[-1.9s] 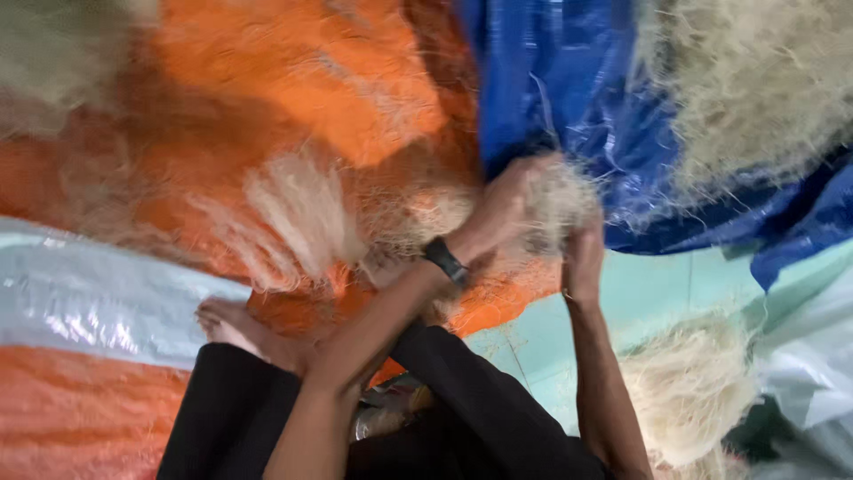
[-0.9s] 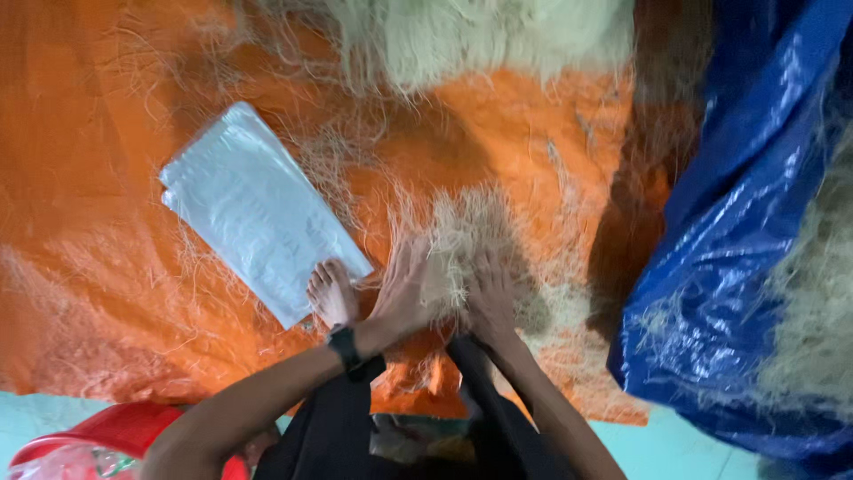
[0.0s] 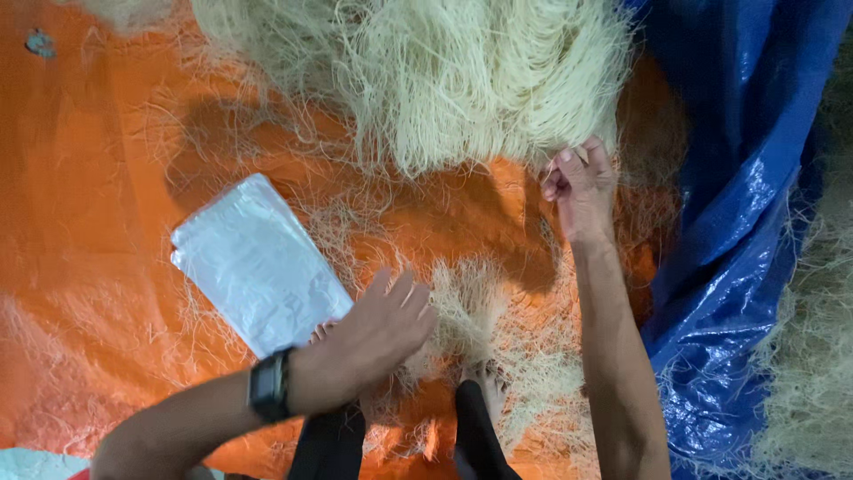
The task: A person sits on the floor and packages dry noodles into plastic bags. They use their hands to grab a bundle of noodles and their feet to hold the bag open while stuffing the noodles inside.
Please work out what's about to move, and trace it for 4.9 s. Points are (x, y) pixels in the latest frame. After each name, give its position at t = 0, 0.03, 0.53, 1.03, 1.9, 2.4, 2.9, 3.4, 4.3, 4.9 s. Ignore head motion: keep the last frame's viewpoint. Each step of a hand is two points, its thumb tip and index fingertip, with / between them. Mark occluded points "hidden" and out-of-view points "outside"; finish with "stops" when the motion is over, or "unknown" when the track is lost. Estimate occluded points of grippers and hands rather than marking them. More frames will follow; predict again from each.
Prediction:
bundle of long dry noodles: (573, 87) (574, 85) (591, 78) (595, 92) (630, 226) (433, 342) (506, 326) (441, 319) (451, 323) (453, 320)
left hand: (413, 328)/(424, 317) (420, 304)/(440, 290) (567, 118)/(590, 106) (552, 115)/(552, 121) (528, 150)/(564, 123) (393, 439)/(398, 419) (450, 381)/(458, 366) (394, 437)/(394, 437) (407, 378)/(401, 375) (421, 378)/(401, 370)
right hand: (564, 158)/(575, 154) (563, 156)/(579, 156) (547, 132)/(555, 154) (561, 131)/(581, 156) (624, 310)/(624, 324) (427, 432)/(437, 429) (486, 414)/(496, 438) (449, 397)/(449, 402) (452, 391)/(444, 421) (465, 391)/(452, 416)

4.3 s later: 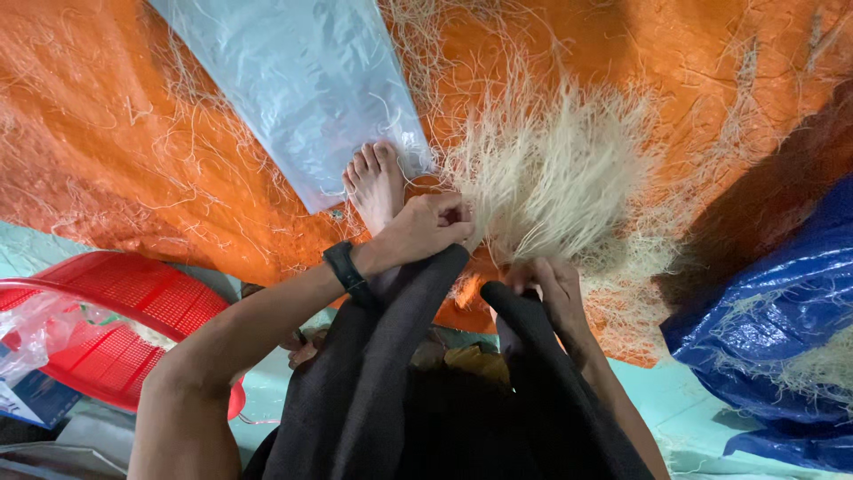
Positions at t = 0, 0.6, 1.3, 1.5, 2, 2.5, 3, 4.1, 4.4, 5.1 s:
bundle of long dry noodles: (560, 180) (561, 176) (555, 181) (564, 179) (583, 162) (614, 251) (621, 149) (636, 146) stops
clear plastic bag: (309, 83) (309, 83) (309, 83) (309, 83) (309, 83) (309, 83) (309, 83) (253, 52) (263, 59) (261, 63)
left hand: (479, 235)/(470, 230) (507, 242)/(473, 224) (488, 200)/(428, 124) (557, 219)/(499, 130) (551, 189)/(497, 122) (519, 262)/(503, 167) (591, 213)/(559, 118) (349, 180)/(342, 179) (349, 160)/(337, 158) (346, 159)/(341, 159)
right hand: (532, 261)/(511, 289) (546, 262)/(519, 284) (631, 259)/(686, 222) (581, 207)/(633, 190) (608, 194)/(649, 162) (660, 247)/(632, 210) (656, 179)/(676, 172) (388, 170)/(391, 166) (390, 143)/(387, 132) (380, 137)/(380, 129)

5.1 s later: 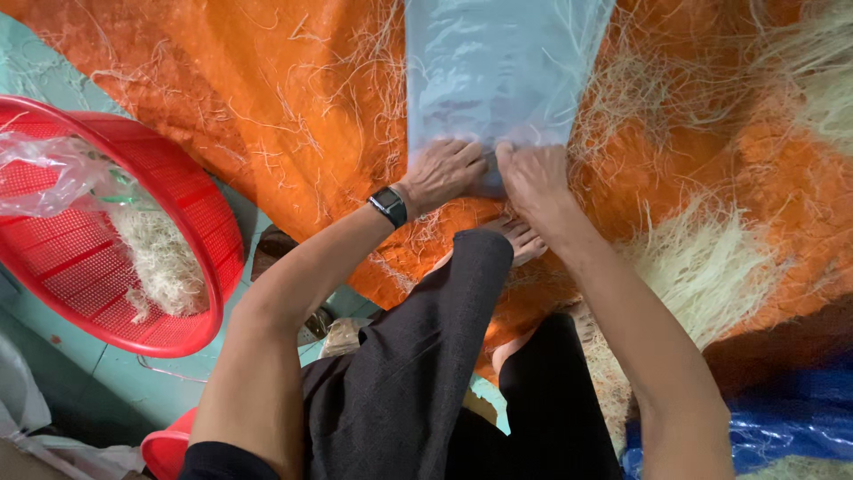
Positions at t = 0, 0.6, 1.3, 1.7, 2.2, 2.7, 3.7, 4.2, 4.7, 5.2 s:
clear plastic bag: (500, 73) (501, 78) (501, 82) (502, 82) (504, 81) (505, 85) (506, 93) (508, 97) stops
right hand: (511, 173)/(513, 166) (516, 185)/(520, 183) (518, 180)/(522, 182) (505, 175)/(507, 173) (490, 166)/(511, 177) (484, 173)/(504, 177) (493, 161)/(497, 172) (485, 174)/(495, 180) (477, 185)/(501, 188) (488, 182)/(493, 184)

